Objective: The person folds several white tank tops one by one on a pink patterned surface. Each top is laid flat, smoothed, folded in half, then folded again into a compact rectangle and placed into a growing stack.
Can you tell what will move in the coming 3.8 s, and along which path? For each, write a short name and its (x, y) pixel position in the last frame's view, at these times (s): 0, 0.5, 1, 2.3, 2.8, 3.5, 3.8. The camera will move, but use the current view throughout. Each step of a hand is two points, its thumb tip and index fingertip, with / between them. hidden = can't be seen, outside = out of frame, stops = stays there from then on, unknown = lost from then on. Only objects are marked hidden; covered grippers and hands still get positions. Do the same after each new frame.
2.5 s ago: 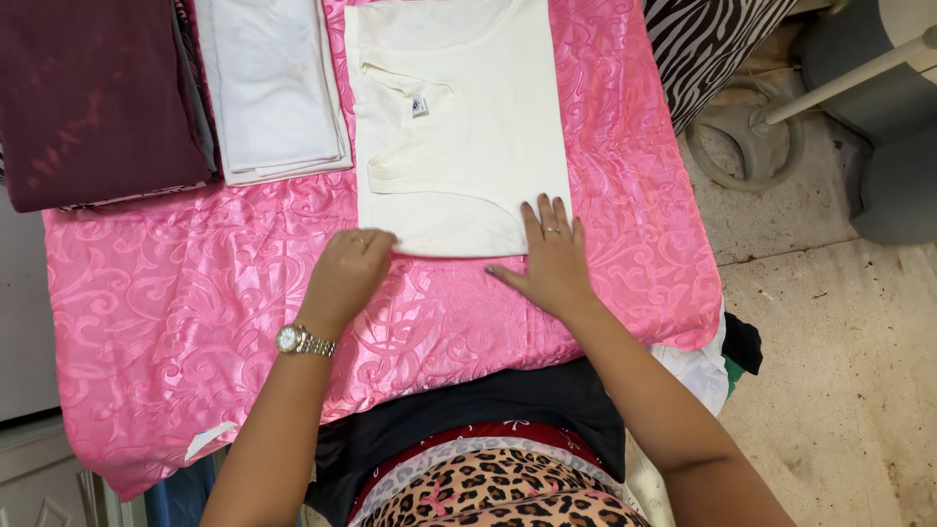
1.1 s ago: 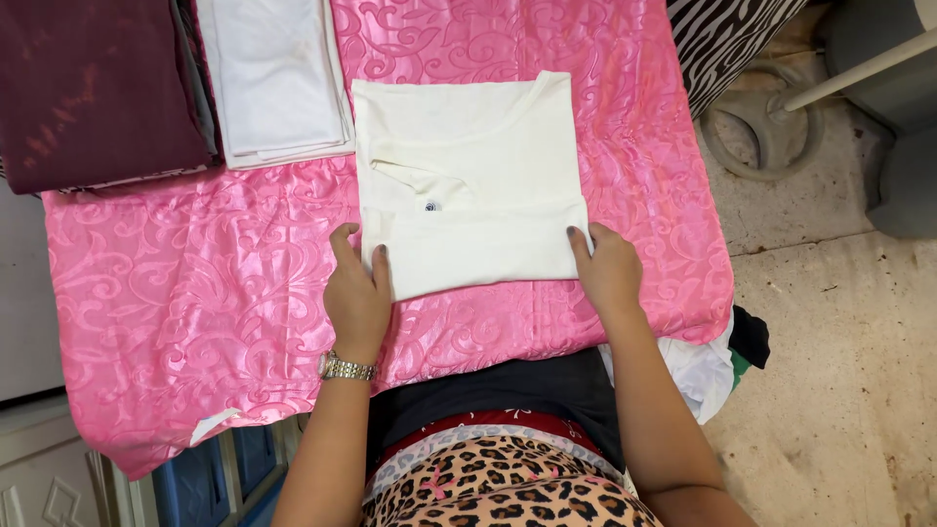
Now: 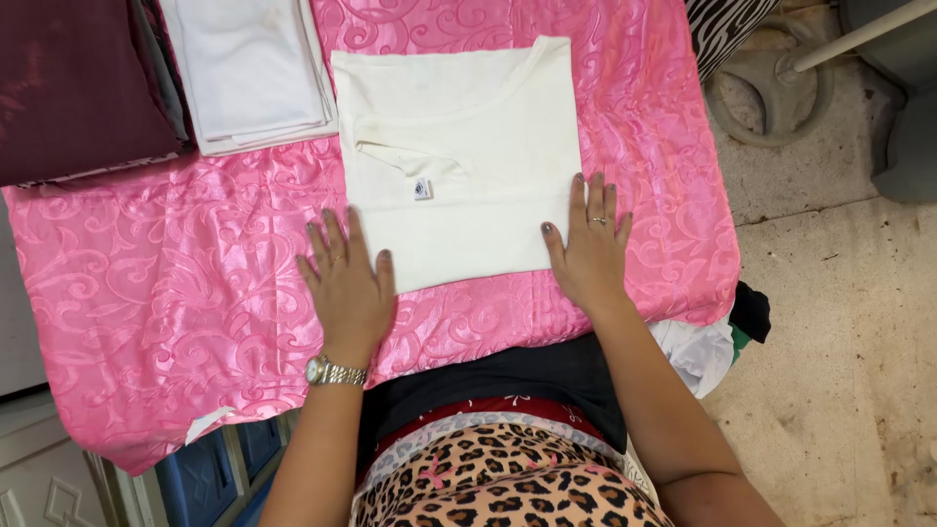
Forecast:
cream tank top: (460, 168) (476, 178) (472, 194) (467, 220) (473, 220) (470, 224) (431, 243)
left hand: (390, 252)/(350, 207) (383, 92)/(380, 45) (336, 139)/(350, 127) (399, 207)/(344, 163) (459, 225)/(442, 174) (499, 295)/(489, 236) (498, 261)/(491, 225)
right hand: (543, 227)/(581, 178) (578, 67)/(582, 9) (597, 137)/(603, 115) (539, 196)/(567, 149) (477, 213)/(487, 162) (569, 218)/(587, 205) (513, 280)/(515, 252)

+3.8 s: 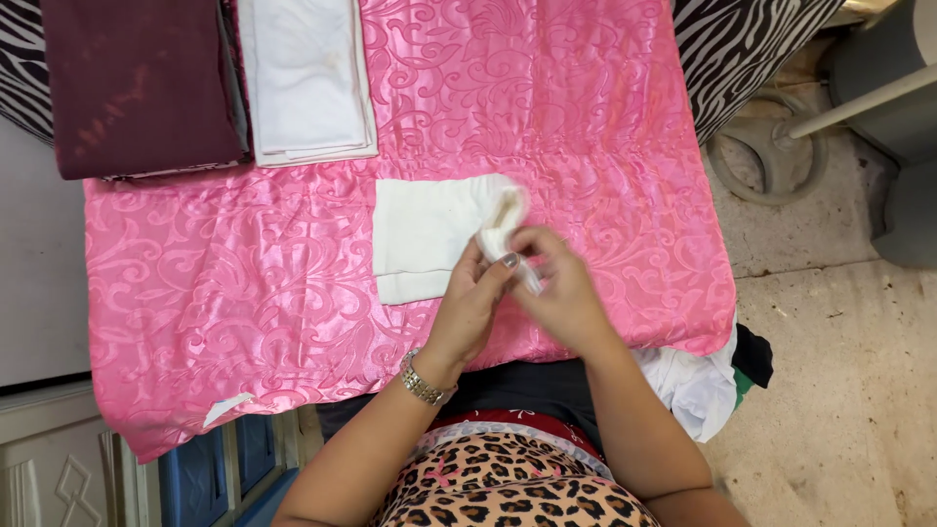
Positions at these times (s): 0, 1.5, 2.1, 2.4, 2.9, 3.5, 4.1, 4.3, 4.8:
cream tank top: (445, 237) (290, 47) (270, 31) (282, 37) (275, 52) stops
white racerback tank top: (694, 389) (694, 389) (694, 389) (694, 389) (694, 389) (645, 370) (699, 380) (717, 460) (487, 172)
left hand: (503, 261)/(499, 231) (282, 123)/(281, 114) (257, 108)/(246, 80) (329, 116)/(300, 73) (404, 199)/(371, 132) (541, 390)/(563, 370) (627, 428)/(663, 383) (533, 393)/(553, 377) (366, 239)/(361, 216)
right hand: (516, 280)/(519, 254) (305, 28)/(310, 3) (307, 124)/(309, 57) (337, 165)/(330, 101) (486, 322)/(485, 283) (618, 357)/(642, 357) (660, 421)/(650, 416) outside outside

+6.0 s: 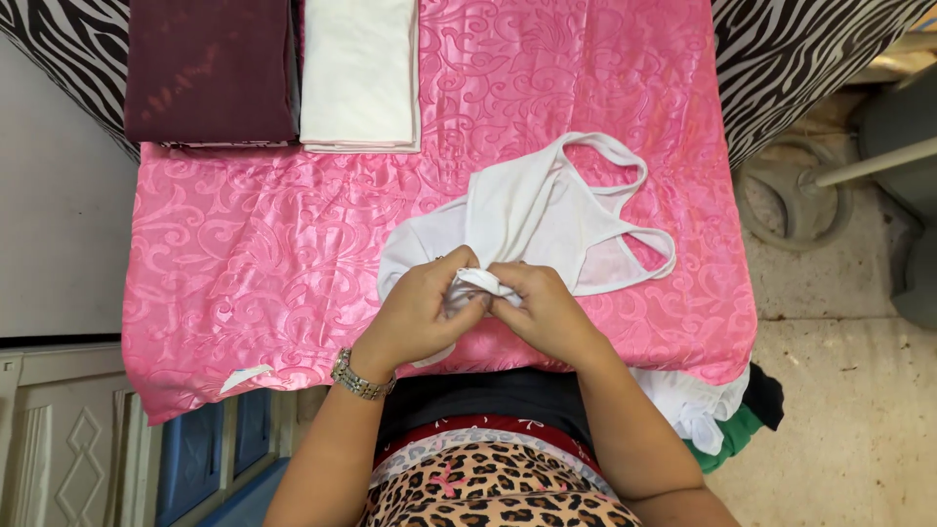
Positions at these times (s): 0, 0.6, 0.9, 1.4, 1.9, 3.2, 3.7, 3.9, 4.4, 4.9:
white racerback tank top: (515, 234) (498, 252) (498, 262) (499, 261) (495, 271) (490, 267) (409, 258) (424, 274) (413, 259) (492, 295)
left hand: (473, 297)/(468, 284) (446, 258)/(450, 227) (470, 286)/(471, 254) (464, 274)/(461, 241) (459, 258)/(455, 234) (340, 218)/(334, 207) (367, 270)/(426, 230) (415, 303)/(447, 223) (185, 237)/(182, 217) (497, 376)/(489, 360)
right hand: (489, 303)/(478, 284) (513, 252)/(491, 232) (516, 270)/(497, 245) (519, 277)/(495, 246) (506, 283)/(495, 283) (642, 231)/(617, 197) (529, 245)/(508, 238) (475, 317)/(452, 302) (704, 215)/(707, 222) (540, 343)/(541, 269)

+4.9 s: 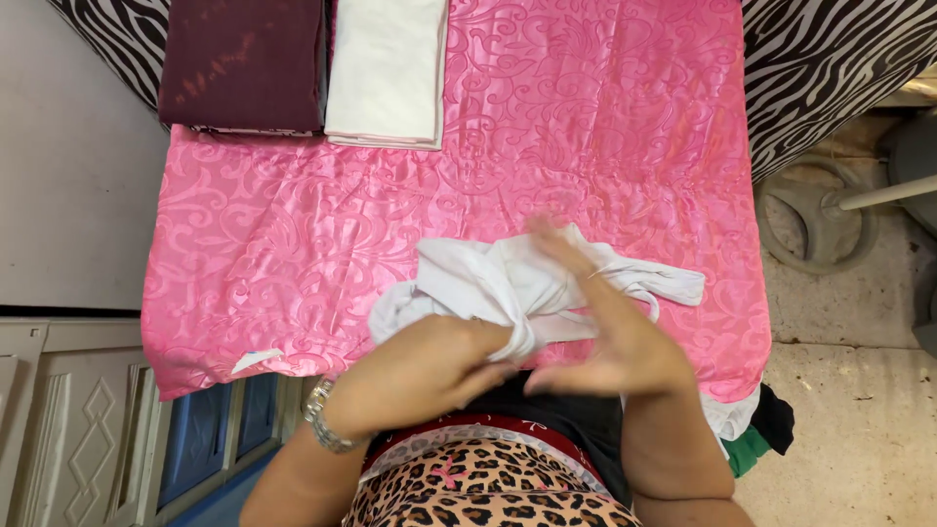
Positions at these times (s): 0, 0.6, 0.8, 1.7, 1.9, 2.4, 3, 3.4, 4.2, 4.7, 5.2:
white racerback tank top: (505, 290) (484, 264) (475, 256) (526, 411) (540, 392) (527, 294) (619, 61) (548, 152) (554, 169) (554, 196) (541, 193)
left hand: (505, 372)/(498, 356) (259, 235)/(248, 233) (175, 213)/(148, 228) (335, 375)/(332, 349) (369, 440)/(379, 417) (347, 238)/(330, 225) (343, 109)/(346, 73) (413, 236)/(401, 226) (390, 259)/(398, 254) (414, 312)/(414, 299) (509, 243)/(504, 208)
right hand: (550, 343)/(555, 269) (751, 211)/(757, 207) (814, 257)/(795, 256) outside outside/(926, 388) (753, 211)/(748, 217) outside (682, 281)/(692, 264) (726, 282)/(740, 279) (714, 319)/(721, 312) (655, 201)/(679, 189)

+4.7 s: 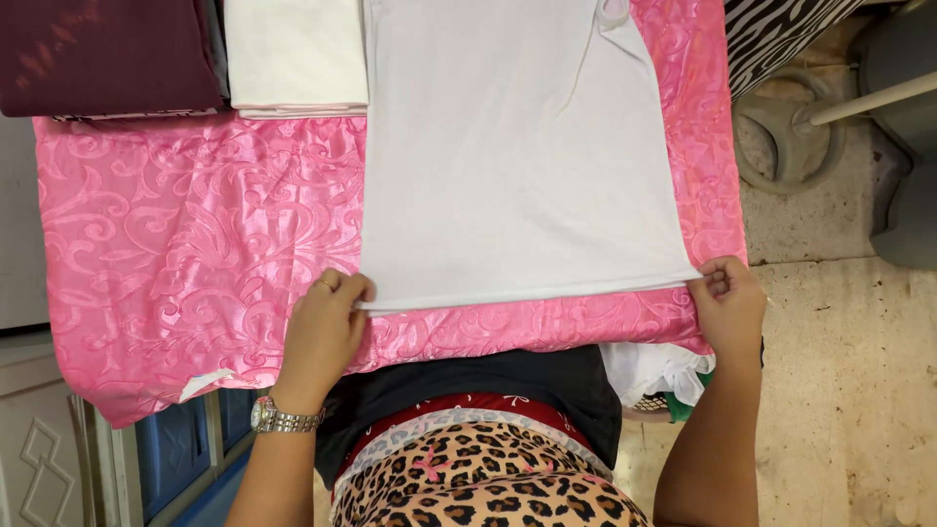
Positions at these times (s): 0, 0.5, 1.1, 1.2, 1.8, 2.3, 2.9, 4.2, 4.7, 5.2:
white racerback tank top: (520, 154) (505, 150) (504, 149) (499, 158) (504, 158) (517, 155) (522, 139) (519, 204) stops
left hand: (366, 306)/(365, 291) (470, 217)/(460, 175) (469, 224)/(461, 191) (460, 233)/(450, 191) (434, 235)/(386, 182) (447, 252)/(446, 192) (444, 188)/(411, 135) (364, 342)/(346, 324) (452, 158)/(450, 121) (449, 160)/(424, 108)
right hand: (694, 278)/(702, 271) (636, 151)/(663, 135) (487, 196)/(491, 158) (467, 226)/(465, 184) (651, 200)/(704, 174) (550, 227)/(568, 189) (609, 134)/(640, 92) (691, 337)/(700, 352) (632, 138)/(628, 104) (663, 99)/(684, 67)

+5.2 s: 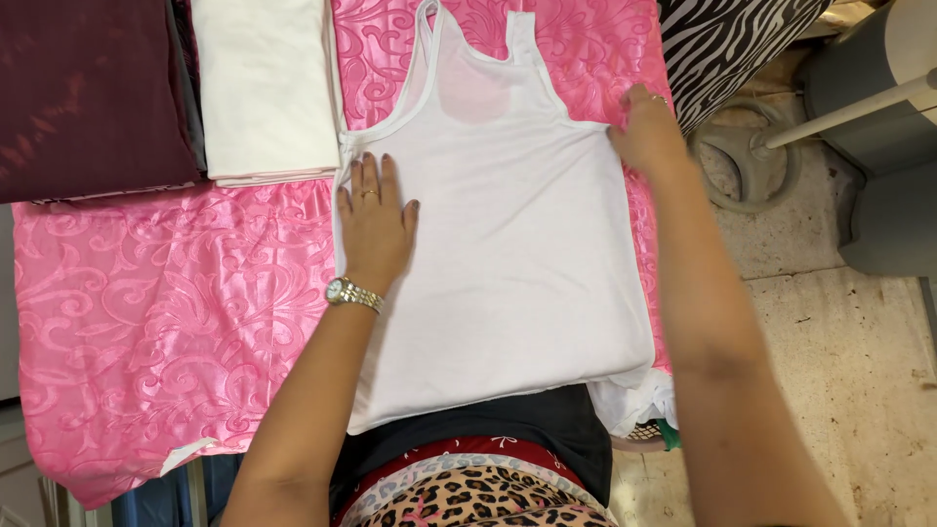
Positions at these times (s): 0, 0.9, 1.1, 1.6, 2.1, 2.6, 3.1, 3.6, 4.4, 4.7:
white racerback tank top: (490, 234) (482, 237) (480, 217) (487, 243) (488, 260) (516, 163) (485, 117) (472, 188) (474, 272) (470, 269)
left hand: (417, 203)/(389, 158) (409, 209)/(392, 173) (466, 235)/(457, 193) (398, 216)/(364, 177) (312, 221)/(296, 211) (207, 8)/outside (291, 219)/(287, 188) (331, 309)/(313, 283) (403, 189)/(402, 196) (433, 172)/(418, 173)
right hand: (609, 129)/(624, 99) (572, 224)/(617, 192) (537, 169)/(554, 144) (556, 177)/(586, 141) (657, 193)/(651, 194) (832, 7)/(829, 6) (698, 182)/(700, 164) (629, 254)/(641, 270) (481, 183)/(480, 174) (455, 172)/(450, 168)

